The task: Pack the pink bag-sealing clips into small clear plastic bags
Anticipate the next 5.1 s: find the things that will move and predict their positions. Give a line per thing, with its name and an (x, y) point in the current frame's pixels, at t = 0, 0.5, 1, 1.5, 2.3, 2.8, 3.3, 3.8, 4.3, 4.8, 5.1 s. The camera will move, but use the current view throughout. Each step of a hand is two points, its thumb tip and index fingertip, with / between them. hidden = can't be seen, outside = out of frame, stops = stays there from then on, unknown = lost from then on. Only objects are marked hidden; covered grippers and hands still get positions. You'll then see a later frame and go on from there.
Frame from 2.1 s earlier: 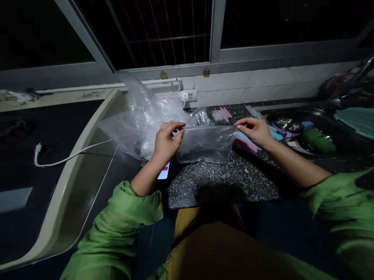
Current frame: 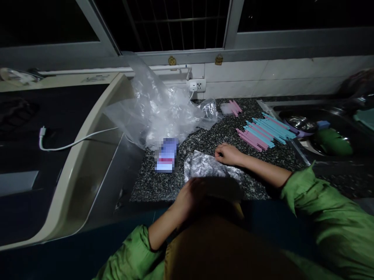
small clear plastic bag: (212, 174) (217, 171) (218, 169) (216, 161) (204, 158) (210, 161) (211, 160) (214, 148) (218, 149) (221, 154) (223, 147)
left hand: (209, 200)/(209, 190) (196, 180)/(201, 173) (203, 180)/(204, 179) (198, 170)/(199, 172) (187, 163)/(190, 165) (196, 177)/(204, 169) (195, 163)/(197, 166) (193, 136)/(191, 142) (205, 143)/(202, 143) (211, 149)/(209, 152) (204, 156)/(204, 164)
right hand: (216, 158)/(217, 159) (235, 165)/(238, 168) (238, 167)/(232, 168) (235, 165)/(232, 167) (222, 159)/(216, 153) (225, 160)/(223, 163) (227, 166)/(223, 148) (233, 132)/(232, 136) (234, 123)/(235, 126) (209, 132)/(211, 131) (213, 121)/(217, 122)

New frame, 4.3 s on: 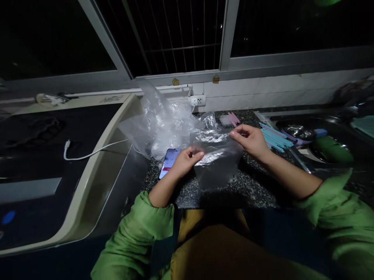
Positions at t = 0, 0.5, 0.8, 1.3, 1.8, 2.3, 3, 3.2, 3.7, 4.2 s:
small clear plastic bag: (216, 157) (220, 162) (221, 154) (218, 152) (212, 153) (203, 153) (215, 161) (216, 162) (216, 166) (208, 165)
left hand: (204, 151)/(203, 151) (210, 157)/(209, 159) (205, 163)/(205, 171) (207, 161)/(203, 154) (211, 154)/(210, 155) (198, 152)/(196, 153) (196, 163)/(198, 161) (197, 163)/(198, 164) (198, 156)/(200, 155) (198, 154)/(196, 154)
right hand: (229, 133)/(231, 136) (208, 141)/(210, 141) (211, 132)/(214, 133) (210, 129)/(214, 129) (210, 127)/(212, 125) (215, 156)/(212, 155) (227, 156)/(229, 157) (232, 156)/(235, 157) (232, 149)/(231, 142) (222, 163)/(224, 165)

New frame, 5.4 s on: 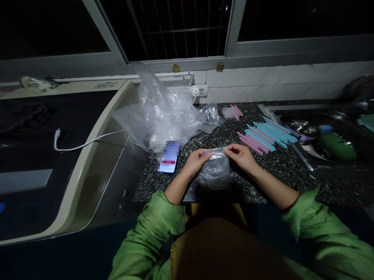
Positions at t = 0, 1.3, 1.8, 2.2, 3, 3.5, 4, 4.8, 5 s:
small clear plastic bag: (214, 168) (209, 162) (208, 164) (204, 166) stops
pink bag-sealing clip: hidden hidden (249, 144) (250, 146) (214, 147) (205, 152) stops
left hand: (213, 153)/(210, 154) (210, 153)/(209, 153) (209, 154)/(207, 153) (205, 155)/(204, 157) (203, 153)/(202, 154) (202, 156)/(203, 155) (203, 153)/(206, 154) (205, 157)/(204, 155) (205, 157)/(206, 154)
right hand: (223, 151)/(225, 153) (223, 146)/(223, 145) (254, 148)/(259, 149) (253, 151)/(258, 152) (220, 149)/(223, 151) (212, 154)/(214, 153) (212, 157)/(214, 154) (210, 156)/(210, 153) (210, 156)/(211, 154)

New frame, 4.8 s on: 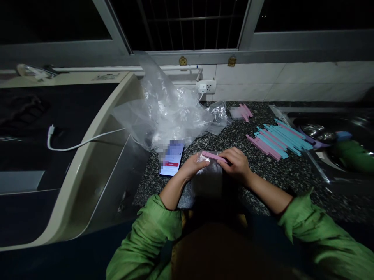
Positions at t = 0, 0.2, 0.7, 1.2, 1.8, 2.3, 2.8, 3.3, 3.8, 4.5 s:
small clear plastic bag: (207, 173) (209, 172) (210, 172) (203, 166) (204, 167) stops
pink bag-sealing clip: (214, 157) (214, 157) (213, 157) (202, 152) (204, 153) (204, 153) (204, 153) (205, 152) (209, 151) (216, 149)
left hand: (213, 162)/(210, 159) (212, 162)/(213, 158) (207, 151)/(207, 159) (195, 147)/(194, 157) (197, 145)/(199, 155) (197, 145)/(198, 154) (198, 145)/(199, 153) stops
right hand: (217, 160)/(217, 157) (217, 161)/(217, 158) (217, 160)/(215, 158) (205, 155)/(203, 153) (209, 155)/(206, 153) (210, 155)/(208, 153) (211, 155)/(208, 154) (212, 154)/(208, 152) (214, 152)/(212, 150) (220, 148)/(219, 147)

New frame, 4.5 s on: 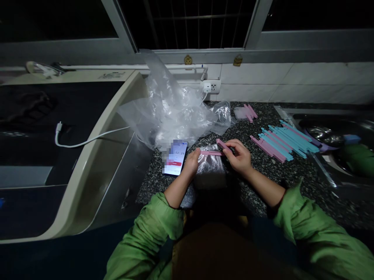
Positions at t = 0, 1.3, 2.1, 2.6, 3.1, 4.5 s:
pink bag-sealing clip: (219, 149) (229, 151) (232, 152) (233, 153) (232, 156) (236, 154)
left hand: (201, 146)/(204, 154) (199, 145)/(202, 152) (198, 146)/(202, 152) (197, 147)/(203, 151) (201, 146)/(203, 155) (216, 162)/(215, 158)
right hand: (224, 149)/(222, 147) (239, 147)/(239, 145) (244, 151)/(244, 149) (246, 153)/(246, 152) (233, 160)/(235, 155) (234, 155)/(234, 154)

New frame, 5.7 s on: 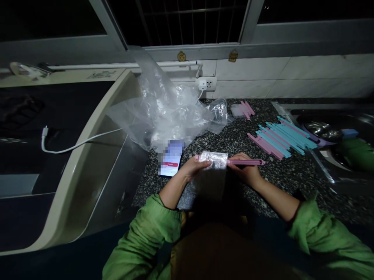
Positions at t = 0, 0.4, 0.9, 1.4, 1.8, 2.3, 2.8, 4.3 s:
pink bag-sealing clip: (233, 162) (231, 163) (228, 159) (229, 160) (230, 162) (227, 160) (221, 160) (207, 158)
left hand: (213, 163)/(215, 159) (213, 159)/(212, 159) (210, 156)/(207, 157) (211, 157)/(208, 158) (214, 159)/(211, 159) (216, 160)/(212, 161) (217, 159)/(214, 163) (208, 158)/(205, 159)
right hand: (228, 163)/(228, 163) (227, 164)/(227, 164) (232, 163)/(233, 157) (236, 160)/(236, 158) (232, 162)/(233, 162) (227, 163)/(226, 161) (224, 164)/(223, 162) (211, 162)/(207, 157)

